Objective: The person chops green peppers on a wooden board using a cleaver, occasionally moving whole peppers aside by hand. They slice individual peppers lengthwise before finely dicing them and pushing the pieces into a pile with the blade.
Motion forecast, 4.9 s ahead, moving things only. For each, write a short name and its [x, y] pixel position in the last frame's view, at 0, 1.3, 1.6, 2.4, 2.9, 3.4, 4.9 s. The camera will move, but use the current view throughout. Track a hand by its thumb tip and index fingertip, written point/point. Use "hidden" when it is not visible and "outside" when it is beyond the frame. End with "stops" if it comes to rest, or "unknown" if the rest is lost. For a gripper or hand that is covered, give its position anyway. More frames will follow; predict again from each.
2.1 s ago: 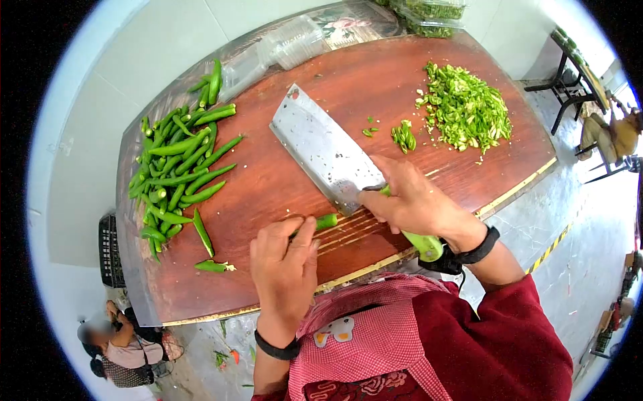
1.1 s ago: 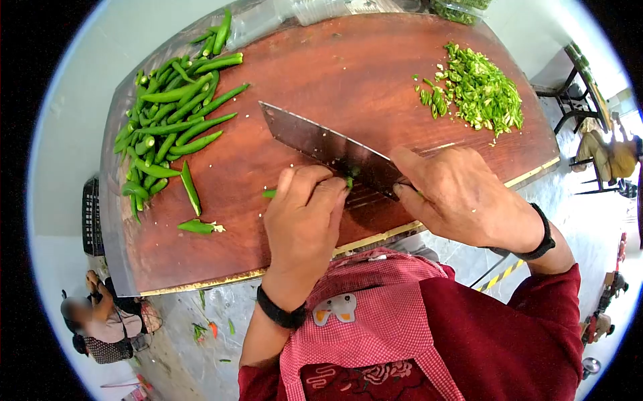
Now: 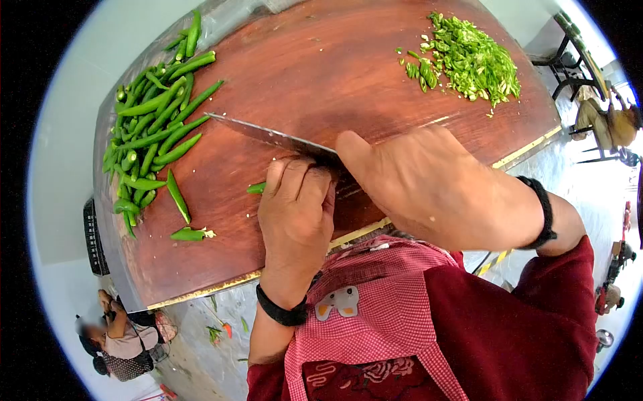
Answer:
cleaver with green handle: [296, 145] [305, 125] [308, 143] [300, 116] [297, 143] [265, 129] [327, 110]
left hand: [320, 183]/[327, 170] [325, 180]/[324, 172] [325, 180]/[323, 173] [322, 182]/[319, 174] [320, 181]/[316, 178] [320, 182]/[318, 172] [320, 184]/[316, 178]
right hand: [374, 174]/[366, 154] [373, 158]/[372, 138] [387, 180]/[378, 156] [361, 141]/[357, 125] [369, 167]/[371, 154] [326, 149]/[320, 128] [348, 141]/[341, 124]

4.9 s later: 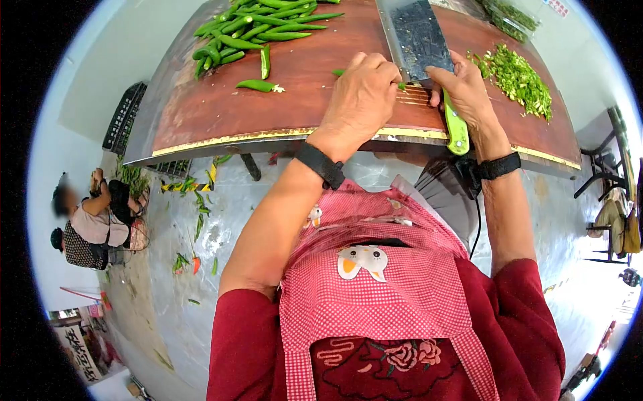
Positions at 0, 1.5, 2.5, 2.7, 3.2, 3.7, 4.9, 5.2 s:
cleaver with green handle: [418, 42] [419, 48] [414, 42] [412, 38] [413, 37] [421, 21] [370, 43] [367, 33]
green pepper: [370, 79] [369, 79] [369, 79] [368, 80] [368, 78] [371, 76] [352, 72] [353, 72]
left hand: [394, 84]/[394, 77] [394, 80]/[393, 74] [393, 82]/[394, 75] [392, 84]/[391, 77] [391, 85]/[392, 77] [388, 84]/[392, 78] [370, 83]/[375, 71] [373, 79]/[376, 68]
right hand: [424, 64]/[421, 58] [424, 63]/[421, 59] [424, 68]/[420, 63] [422, 66]/[419, 58] [424, 68]/[420, 60] [439, 55]/[433, 44] [424, 78]/[421, 61] [404, 60]/[406, 49]

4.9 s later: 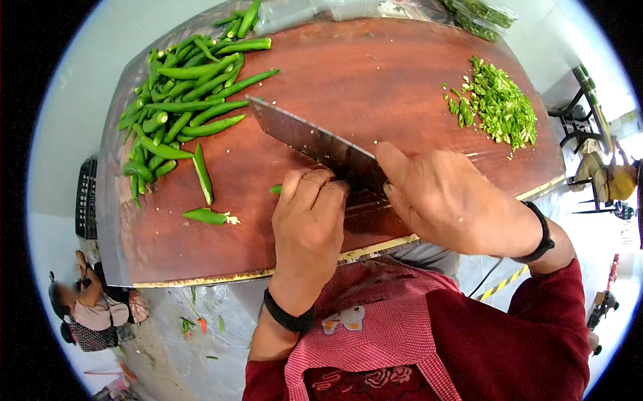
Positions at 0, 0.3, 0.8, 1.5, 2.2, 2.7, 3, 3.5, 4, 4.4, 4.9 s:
cleaver with green handle: [327, 148] [319, 128] [336, 152] [330, 124] [308, 147] [332, 146] [324, 156] [323, 133] [322, 156] [305, 142] [329, 154]
green pepper: [311, 187] [313, 189] [323, 188] [325, 188] [318, 190] [327, 191] [325, 191] [330, 193] [325, 194] [324, 195] [330, 197]
right hand: [406, 192]/[401, 170] [377, 163]/[377, 143] [407, 200]/[403, 160] [393, 170]/[391, 142] [378, 189]/[364, 149] [402, 193]/[399, 163] [399, 198]/[396, 175] [387, 177]/[383, 143] [396, 198]/[390, 171] [371, 176]/[366, 149] [400, 202]/[393, 172]

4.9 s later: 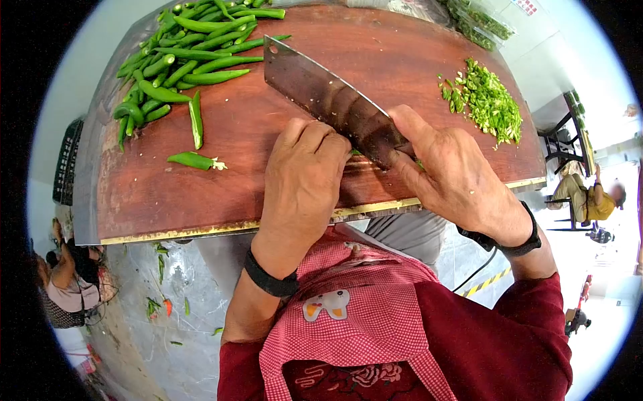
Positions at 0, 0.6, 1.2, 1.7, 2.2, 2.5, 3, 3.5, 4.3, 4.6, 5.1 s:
cleaver with green handle: [335, 102] [330, 89] [305, 94] [328, 102] [312, 90] [332, 100] [310, 106] [334, 79] [344, 106] [321, 91] [338, 109]
green pepper: [327, 148] [326, 149] [323, 148] [323, 150] [325, 150] [326, 148] [320, 146] [340, 142] [341, 145] stops
left hand: [342, 150]/[342, 145] [337, 151]/[338, 142] [334, 149]/[337, 145] [334, 150]/[336, 142] [333, 151]/[333, 142] [333, 151]/[332, 142] [331, 148]/[331, 142] [327, 146]/[327, 139] [332, 148]/[335, 140] stops
right hand: [397, 157]/[395, 124] [387, 143]/[388, 108] [363, 134]/[364, 106] [390, 155]/[389, 120] [367, 128]/[368, 104] [392, 149]/[393, 117] [367, 140]/[369, 113] [386, 115]/[390, 91] [405, 145]/[406, 119] [370, 118]/[372, 95] [403, 150]/[409, 129]

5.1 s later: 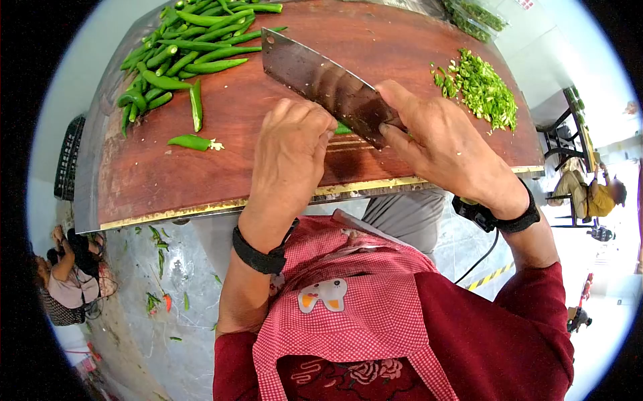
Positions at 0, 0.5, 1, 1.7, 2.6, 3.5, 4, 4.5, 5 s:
cleaver with green handle: [328, 86] [313, 81] [352, 78] [313, 79] [329, 88] [321, 88] [323, 74] [325, 87] [307, 80]
green pepper: [332, 127] [327, 121] [325, 126] [330, 127] [331, 127] [329, 129] [323, 126] [327, 128] [319, 123]
left hand: [323, 130]/[326, 123] [320, 126]/[322, 123] [321, 127]/[321, 115] [320, 127]/[322, 122] [320, 127]/[322, 120] [318, 127]/[320, 125] [321, 129]/[324, 114] [315, 129]/[318, 120] [312, 125]/[315, 118]
right hand: [391, 124]/[395, 102] [367, 105]/[368, 83] [400, 106]/[404, 87] [359, 103]/[356, 82] [388, 121]/[388, 95] [377, 126]/[378, 101] [375, 109]/[381, 90] [380, 121]/[386, 98] [355, 104]/[356, 82]

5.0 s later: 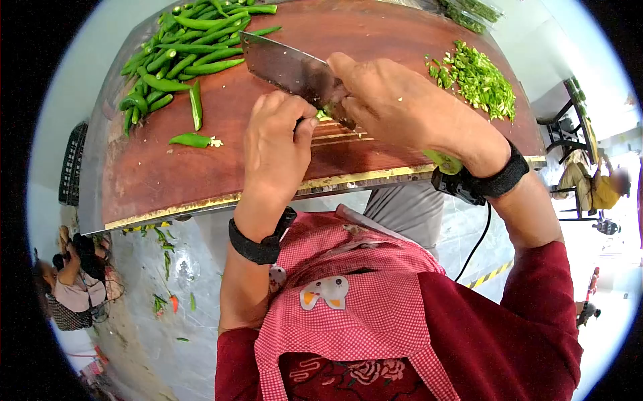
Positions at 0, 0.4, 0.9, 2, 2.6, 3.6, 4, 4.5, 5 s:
cleaver with green handle: [299, 75] [312, 70] [328, 76] [330, 77] [346, 70] [420, 79] [353, 78] [296, 71] [328, 72]
green pepper: [314, 117] [324, 119] [326, 121] [324, 112] [323, 119] [331, 122] [334, 128] [327, 125] [331, 128]
left hand: [308, 120]/[309, 112] [316, 124]/[318, 117] [315, 119]/[312, 112] [317, 115]/[320, 106] [317, 120]/[318, 107] [329, 126]/[326, 111] [324, 135]/[324, 125] [326, 131]/[326, 126] [319, 134]/[322, 121]
right hand: [347, 96]/[347, 75] [362, 94]/[363, 70] [386, 108]/[388, 87] [368, 97]/[371, 82] [374, 93]/[373, 72] [444, 110]/[432, 94] [408, 123]/[406, 95] [356, 105]/[355, 83] [386, 105]/[389, 80]

